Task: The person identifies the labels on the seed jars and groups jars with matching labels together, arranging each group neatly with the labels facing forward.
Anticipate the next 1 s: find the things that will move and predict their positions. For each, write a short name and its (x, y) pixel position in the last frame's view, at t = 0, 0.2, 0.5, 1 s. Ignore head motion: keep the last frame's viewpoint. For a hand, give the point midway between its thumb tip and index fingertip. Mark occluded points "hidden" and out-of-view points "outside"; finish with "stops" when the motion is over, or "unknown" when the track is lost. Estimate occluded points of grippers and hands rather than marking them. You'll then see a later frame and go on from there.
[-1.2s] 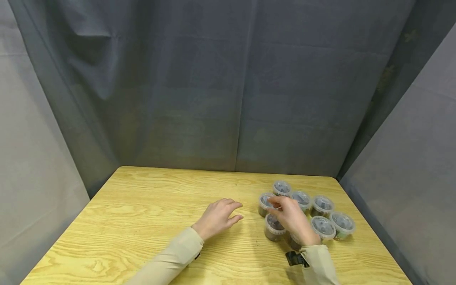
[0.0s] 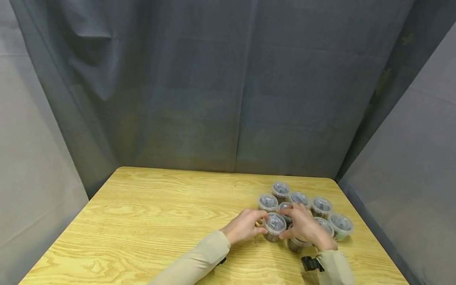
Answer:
seed jar with purple label: (274, 226) (274, 227) (272, 224) (266, 209)
left hand: (274, 224) (273, 226) (272, 223) (267, 209)
right hand: (283, 223) (282, 223) (281, 221) (273, 206)

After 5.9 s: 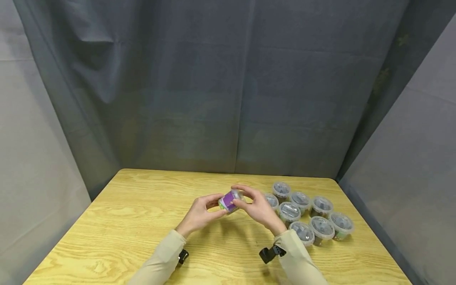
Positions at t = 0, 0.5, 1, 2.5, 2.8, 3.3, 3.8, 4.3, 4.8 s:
seed jar with purple label: (230, 201) (229, 200) (228, 200) (226, 195) (225, 193) (216, 194) (201, 196) (188, 190) (182, 187)
left hand: (233, 202) (231, 201) (231, 200) (230, 197) (229, 196) (220, 188) (206, 196) (193, 192) (187, 189)
right hand: (238, 192) (236, 192) (237, 191) (235, 185) (235, 187) (228, 193) (211, 198) (200, 191) (195, 188)

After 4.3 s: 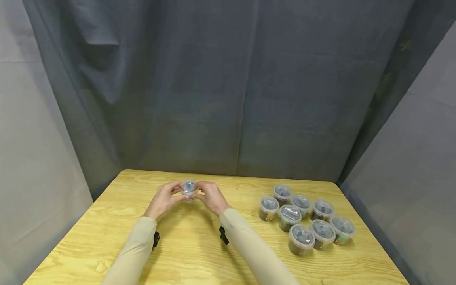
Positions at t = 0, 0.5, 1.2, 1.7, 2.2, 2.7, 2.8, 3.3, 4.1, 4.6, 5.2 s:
left hand: (194, 193) (188, 190) (187, 190) (188, 187) (194, 184) (211, 188) (214, 188) (233, 194) (259, 203) (269, 206) (270, 208)
right hand: (201, 192) (196, 189) (198, 190) (200, 188) (216, 189) (229, 191) (233, 191) (251, 191) (278, 194) (276, 207) (277, 212)

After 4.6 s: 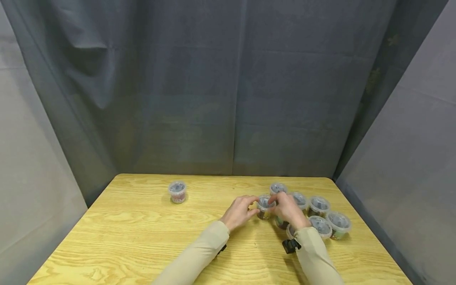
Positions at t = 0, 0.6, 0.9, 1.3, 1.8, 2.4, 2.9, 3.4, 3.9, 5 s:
seed jar with orange label: (266, 207) (265, 207) (265, 207) (261, 203) (247, 201) (240, 197) (238, 194) (235, 194) (234, 194) (233, 197)
left hand: (266, 204) (267, 207) (267, 206) (262, 203) (250, 199) (242, 190) (239, 193) (239, 196) (236, 195) (236, 198)
right hand: (273, 205) (274, 210) (274, 209) (268, 204) (256, 202) (252, 197) (252, 193) (249, 192) (248, 194) (247, 196)

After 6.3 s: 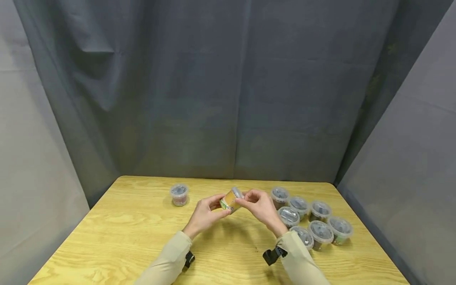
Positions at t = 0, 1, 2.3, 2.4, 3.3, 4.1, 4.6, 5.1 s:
seed jar with orange label: (232, 199) (230, 197) (228, 195) (226, 195) (201, 212) (176, 213) stops
left hand: (235, 201) (234, 198) (232, 198) (230, 198) (205, 208) (180, 214) stops
right hand: (247, 200) (246, 195) (243, 194) (241, 193) (213, 210) (189, 211) stops

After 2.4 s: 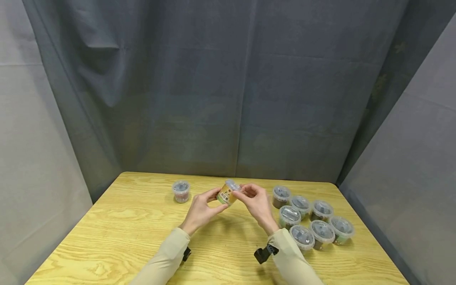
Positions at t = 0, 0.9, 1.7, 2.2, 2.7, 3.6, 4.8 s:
seed jar with orange label: (228, 192) (203, 209) (178, 210) stops
left hand: (232, 196) (206, 205) (182, 211) (180, 210) (180, 210) (185, 203) (232, 202)
right hand: (243, 191) (214, 208) (190, 208) (188, 207) (188, 207) (193, 203) (250, 203)

